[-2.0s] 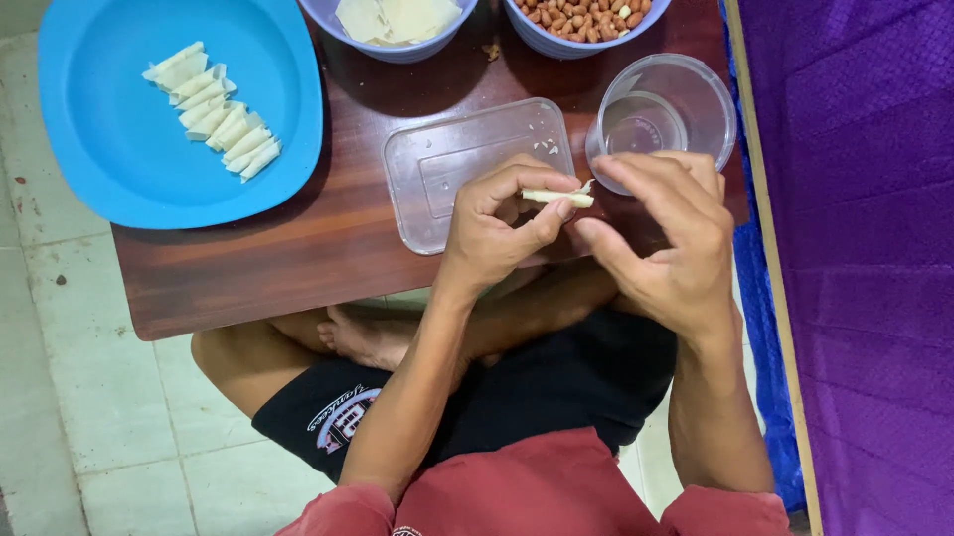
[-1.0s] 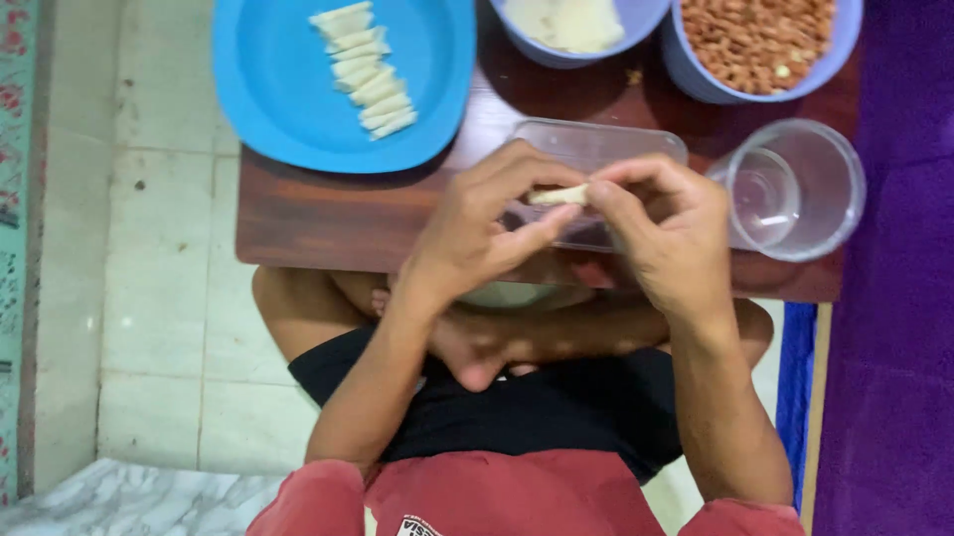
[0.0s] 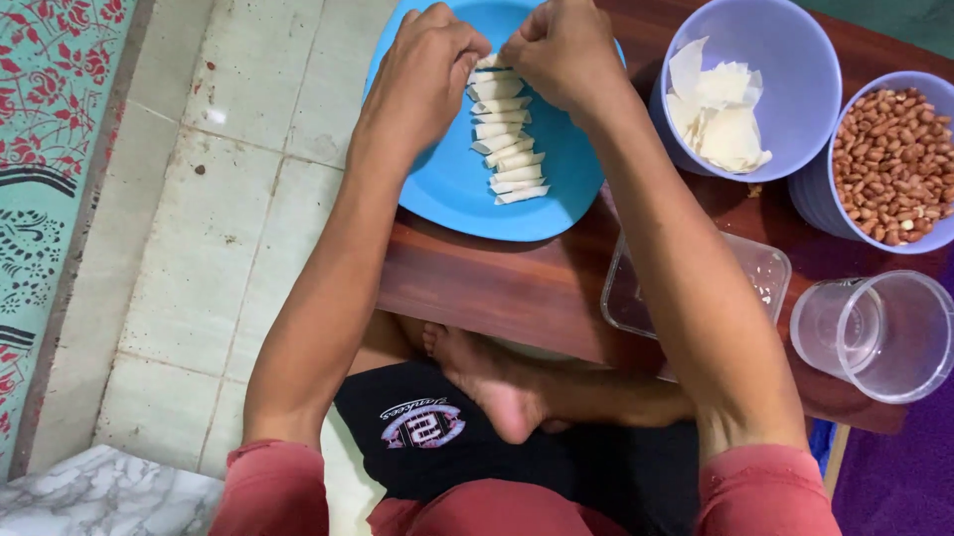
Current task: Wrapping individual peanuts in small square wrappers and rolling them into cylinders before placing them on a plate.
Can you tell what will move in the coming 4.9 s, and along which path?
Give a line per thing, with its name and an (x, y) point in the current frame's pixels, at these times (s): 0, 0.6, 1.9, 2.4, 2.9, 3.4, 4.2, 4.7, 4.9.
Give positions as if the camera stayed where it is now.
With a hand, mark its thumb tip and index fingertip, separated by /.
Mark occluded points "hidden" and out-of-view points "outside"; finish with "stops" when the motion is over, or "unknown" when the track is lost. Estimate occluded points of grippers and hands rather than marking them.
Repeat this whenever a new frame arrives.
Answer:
small rolled white wrapper: (490, 61) (492, 66) (503, 90) stops
flat white square wrapper: hidden hidden hidden hidden hidden (755, 209) (730, 316) (740, 313) (756, 310)
left hand: (470, 54)/(481, 52) (455, 63)/(485, 53) (713, 203)/(730, 180) (735, 170)/(722, 167) (731, 185)/(733, 156) (784, 195)/(777, 189) (730, 328)/(746, 294) (726, 324)/(753, 279) (729, 320)/(758, 266)
right hand: (513, 50)/(520, 55) (516, 44)/(519, 39) (777, 291)/(839, 251) (777, 294)/(826, 255) (774, 295)/(811, 260) (779, 297)/(815, 263) (746, 324)/(826, 293) (756, 329)/(831, 308) (793, 330)/(863, 300)

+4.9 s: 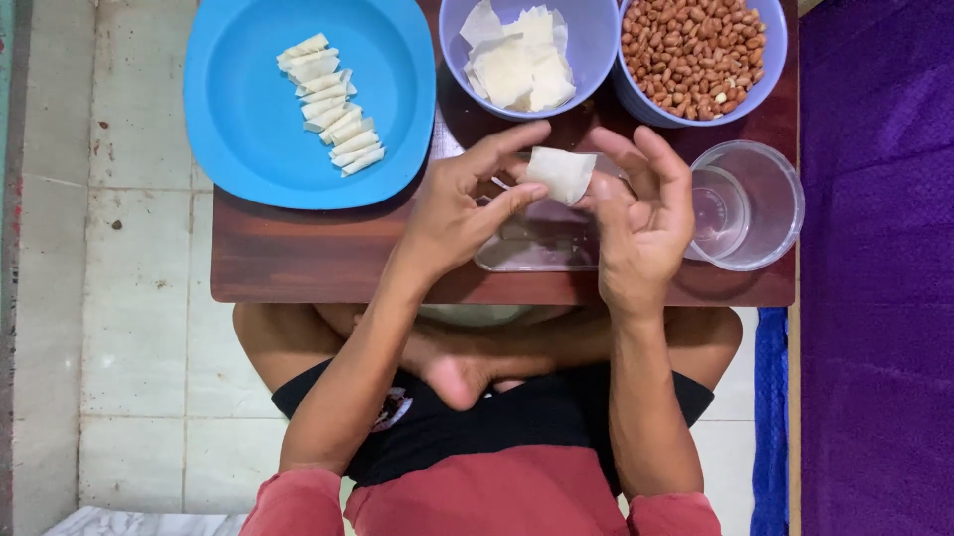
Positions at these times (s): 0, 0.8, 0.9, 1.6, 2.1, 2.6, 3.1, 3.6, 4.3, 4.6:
flat white square wrapper: (560, 174) (566, 181) (559, 178) (550, 169) (550, 199) (548, 204) (559, 201) (547, 208) (551, 211) (545, 217)
left hand: (540, 191)/(541, 133) (557, 184)/(561, 180) (548, 180)/(557, 176) (534, 162)/(553, 169) (534, 193)/(548, 196) (541, 188)/(548, 193) (549, 201)/(553, 203) (541, 190)/(547, 185) (548, 208)/(552, 197) (544, 193)/(552, 205)
right hand: (600, 183)/(642, 135) (589, 189)/(623, 152) (589, 188)/(619, 156) (603, 175)/(602, 149) (567, 193)/(578, 154) (570, 197)/(578, 153) (569, 200)/(603, 156) (566, 207)/(598, 164) stops

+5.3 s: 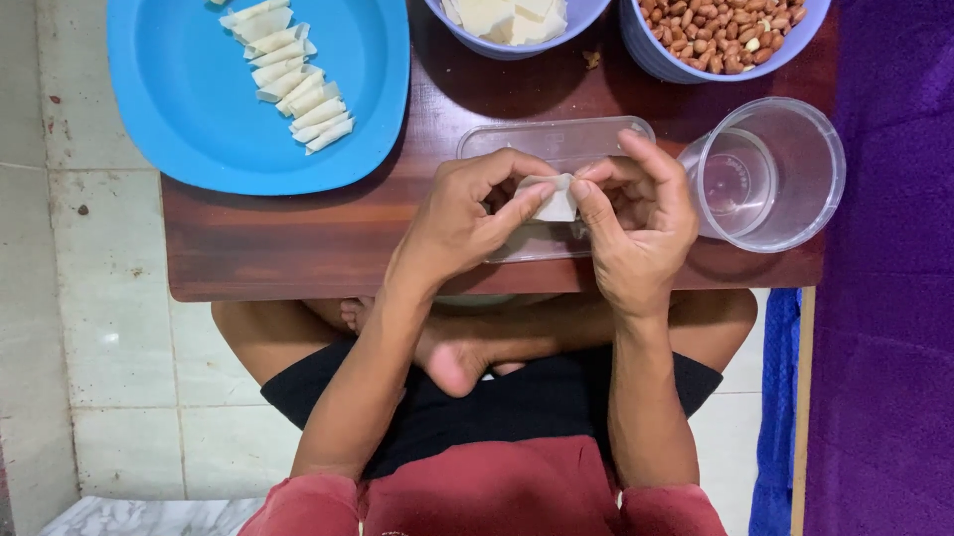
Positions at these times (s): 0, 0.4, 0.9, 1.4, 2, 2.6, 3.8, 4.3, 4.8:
small rolled white wrapper: (222, 3) hidden hidden hidden (519, 204) (537, 209) (539, 203) (543, 204) (548, 198)
flat white square wrapper: (552, 198) (550, 186) (429, 165) (332, 136) hidden hidden hidden hidden hidden
left hand: (547, 191)/(558, 180) (536, 178)/(540, 154) outside unknown
right hand: (576, 184)/(628, 133) (572, 178)/(607, 125) (461, 150)/(455, 98) (356, 101)/(308, 59) (561, 203)/(559, 191) (539, 216)/(538, 197) (545, 214)/(547, 209) (547, 215)/(553, 211) (549, 206)/(556, 208)

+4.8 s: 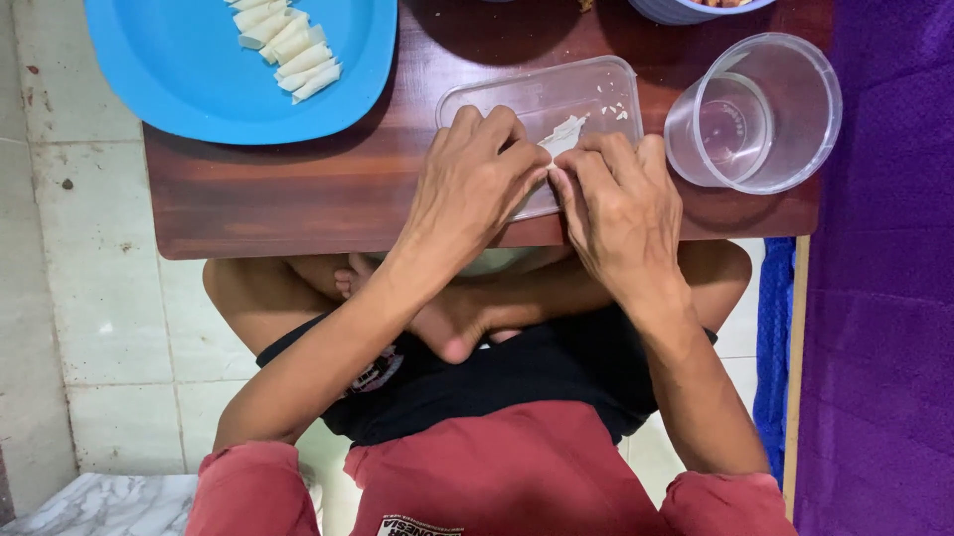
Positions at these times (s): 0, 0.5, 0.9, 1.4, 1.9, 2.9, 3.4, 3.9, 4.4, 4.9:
small rolled white wrapper: (558, 147) (566, 145) (561, 145) (552, 153) (553, 167) (561, 205) (557, 201) (555, 198) (537, 190) (545, 209)
flat white square wrapper: hidden hidden hidden hidden (580, 238) (579, 247) (579, 251) (571, 259) (561, 263) (572, 265)
left hand: (547, 164)/(539, 167) (547, 161)/(548, 154) (545, 165)/(546, 151) (548, 171)/(548, 160) (545, 180)/(552, 172) (548, 204)/(549, 193) (558, 213)/(555, 185) (558, 224)/(559, 190) (560, 225)/(540, 187) (542, 203)/(552, 192)
right hand: (555, 164)/(562, 167) (567, 164)/(567, 156) (560, 160)/(565, 153) (565, 168)/(559, 162) (552, 192)/(553, 178) (555, 215)/(552, 206) (562, 213)/(559, 202) (561, 210)/(550, 215) (548, 219)/(531, 212) (557, 209)/(538, 210)

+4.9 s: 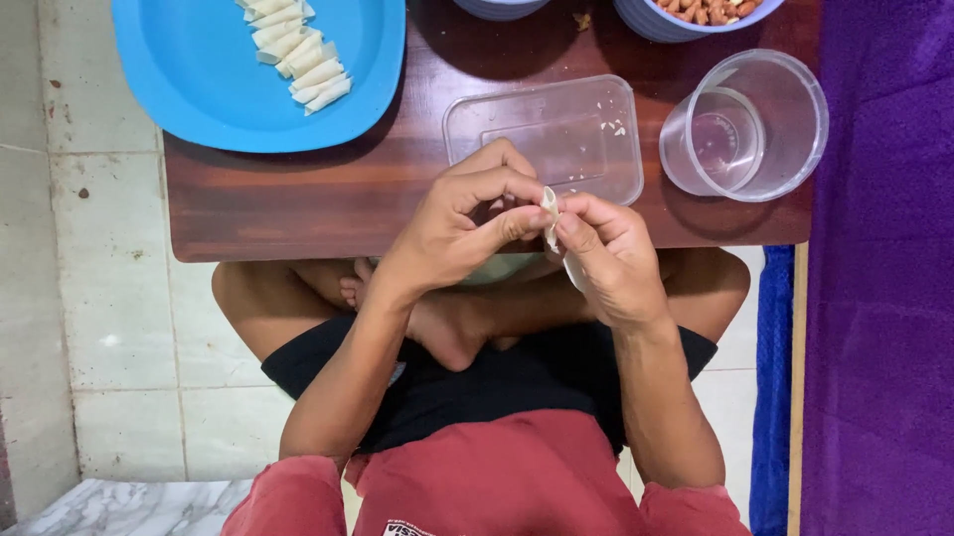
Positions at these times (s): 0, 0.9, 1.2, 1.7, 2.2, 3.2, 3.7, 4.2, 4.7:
small rolled white wrapper: (550, 217) (545, 198) (542, 202) (536, 193) (514, 189) outside outside outside outside
flat white square wrapper: (575, 272) (598, 245) (607, 235) (609, 226) hidden hidden hidden hidden hidden
left hand: (548, 211)/(557, 201) (538, 191)/(545, 179) (543, 211)/(548, 191) (540, 202)/(542, 182) (531, 201)/(529, 182) outside outside outside outside
right hand: (562, 218)/(543, 219) (549, 203)/(545, 189) (550, 211)/(552, 195) (555, 209)/(564, 187) (535, 199)/(534, 189) outside outside outside outside

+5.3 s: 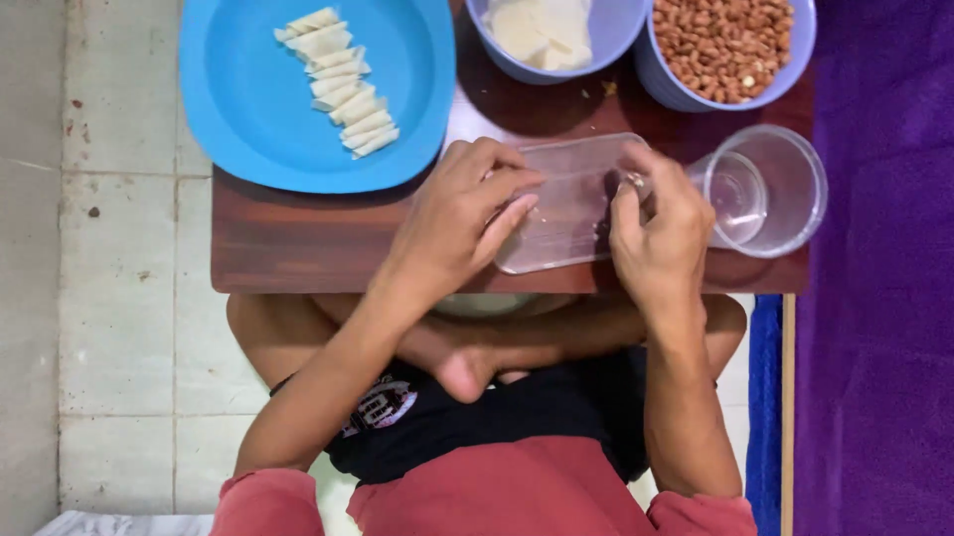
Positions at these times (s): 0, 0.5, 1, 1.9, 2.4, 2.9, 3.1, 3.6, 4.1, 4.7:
flat white square wrapper: hidden hidden (590, 188) (581, 172) (571, 192) (568, 202) (563, 208) (565, 211) (569, 209) (575, 197)
left hand: (528, 199)/(537, 177) (526, 201)/(540, 176) (593, 215)/(583, 160) (549, 165)/(567, 148) (576, 181)/(579, 175) (566, 181)/(577, 177) (568, 183)/(573, 192) (563, 195)/(579, 189) (571, 208)/(573, 199) (563, 184)/(582, 181)
right hand: (633, 191)/(632, 144) (631, 212)/(624, 187) (640, 181)/(617, 108) (599, 186)/(598, 177) (587, 191)/(591, 174) (589, 190)/(584, 187) (584, 195)/(583, 191) (587, 201)/(588, 188) (597, 198)/(585, 187) (600, 191)/(592, 176)

